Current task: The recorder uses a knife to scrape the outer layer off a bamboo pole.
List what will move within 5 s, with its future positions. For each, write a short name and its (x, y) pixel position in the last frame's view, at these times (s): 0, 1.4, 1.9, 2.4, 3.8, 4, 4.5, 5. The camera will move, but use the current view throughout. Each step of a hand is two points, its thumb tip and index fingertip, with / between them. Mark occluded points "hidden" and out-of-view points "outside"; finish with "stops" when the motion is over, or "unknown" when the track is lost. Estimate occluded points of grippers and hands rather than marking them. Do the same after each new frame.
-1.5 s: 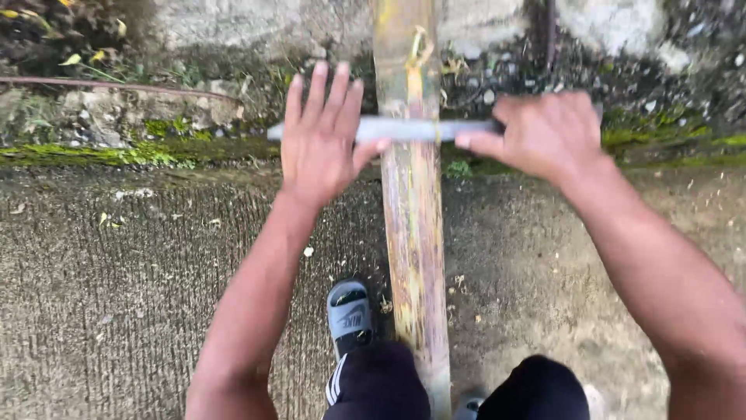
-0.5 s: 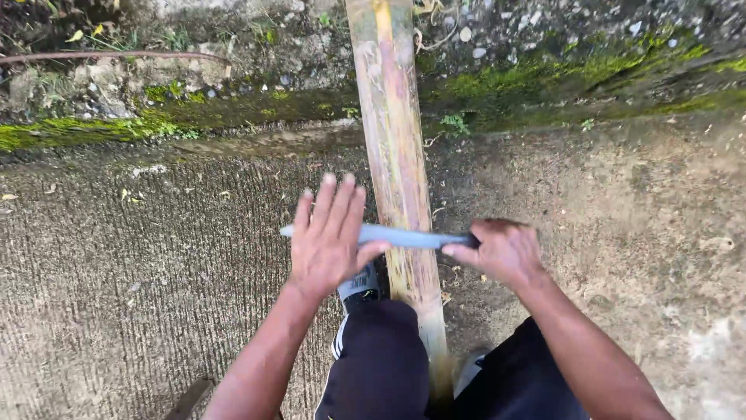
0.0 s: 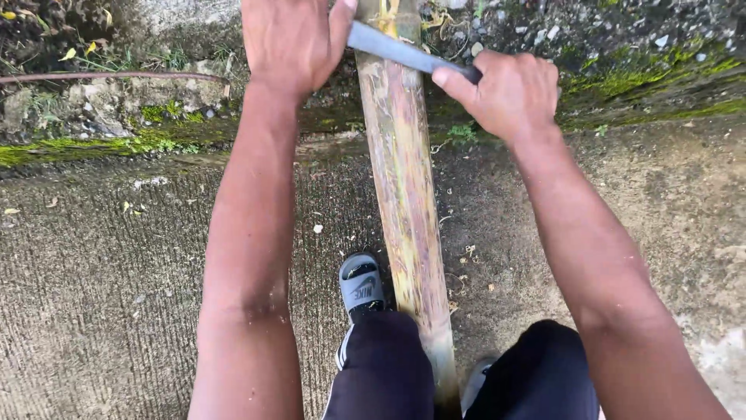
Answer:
long steel knife with dark handle: (408, 55) (421, 209) (412, 186) (408, 116) (403, 53) (427, 225) (425, 202) (395, 54)
left hand: outside/(325, 2) (354, 199)/(339, 219) (341, 173)/(327, 195) (329, 108)/(315, 135) (333, 58)/(314, 77) (364, 206)/(346, 211) (359, 183)/(340, 203) (317, 32)/(298, 48)
right hand: (431, 79)/(486, 87) (429, 221)/(480, 203) (421, 197)/(478, 189) (417, 137)/(473, 118) (423, 85)/(470, 70) (445, 234)/(494, 227) (443, 214)/(490, 202) (416, 75)/(468, 52)

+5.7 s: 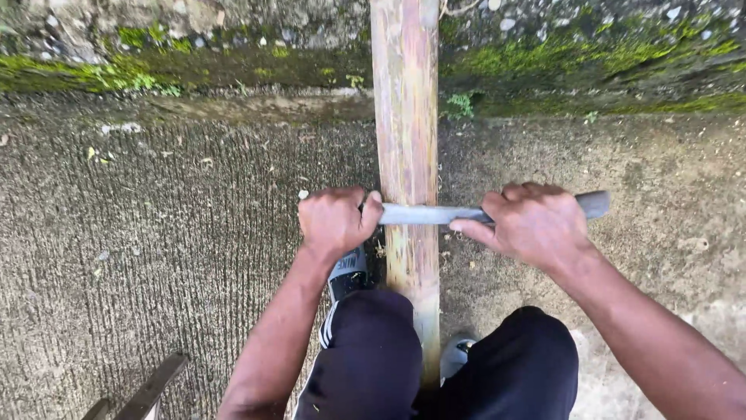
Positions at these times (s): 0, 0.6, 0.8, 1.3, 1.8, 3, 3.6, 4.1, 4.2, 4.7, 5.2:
long steel knife with dark handle: (452, 216) outside (445, 148) (452, 26) (440, 89) outside (444, 159) outside (438, 53) (442, 190) outside
left hand: (375, 190)/(354, 211) outside/(322, 14) (370, 122)/(352, 136) outside/(347, 28) (363, 52)/(349, 85) outside (389, 124)/(367, 145) unknown
right hand: (455, 226)/(503, 213) (439, 25)/(488, 13) (457, 168)/(511, 161) (463, 45)/(515, 37) (456, 104)/(507, 101) (457, 7)/(508, 13) (467, 175)/(507, 179) (459, 18)/(499, 15) (454, 75)/(498, 84) (464, 206)/(500, 208) outside

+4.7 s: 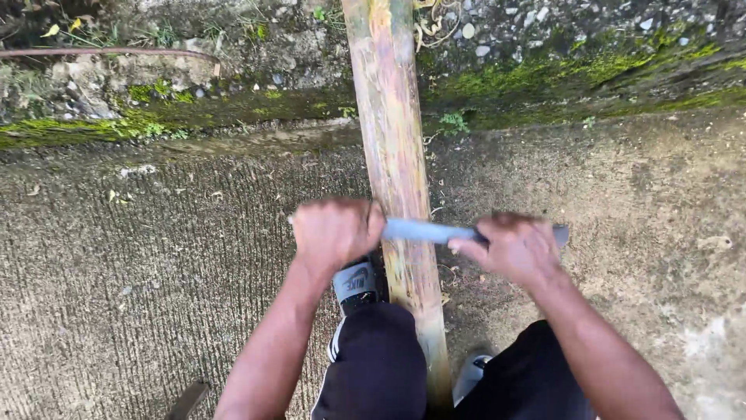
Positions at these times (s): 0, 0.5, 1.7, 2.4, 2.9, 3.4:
long steel knife with dark handle: (429, 232) (401, 7) (408, 25) (431, 207) (407, 24) (441, 242)
right hand: (453, 247)/(492, 244) (423, 38)/(475, 32) (436, 50)/(480, 62) (452, 222)/(494, 219) (423, 52)/(472, 49) (447, 256)/(493, 242)

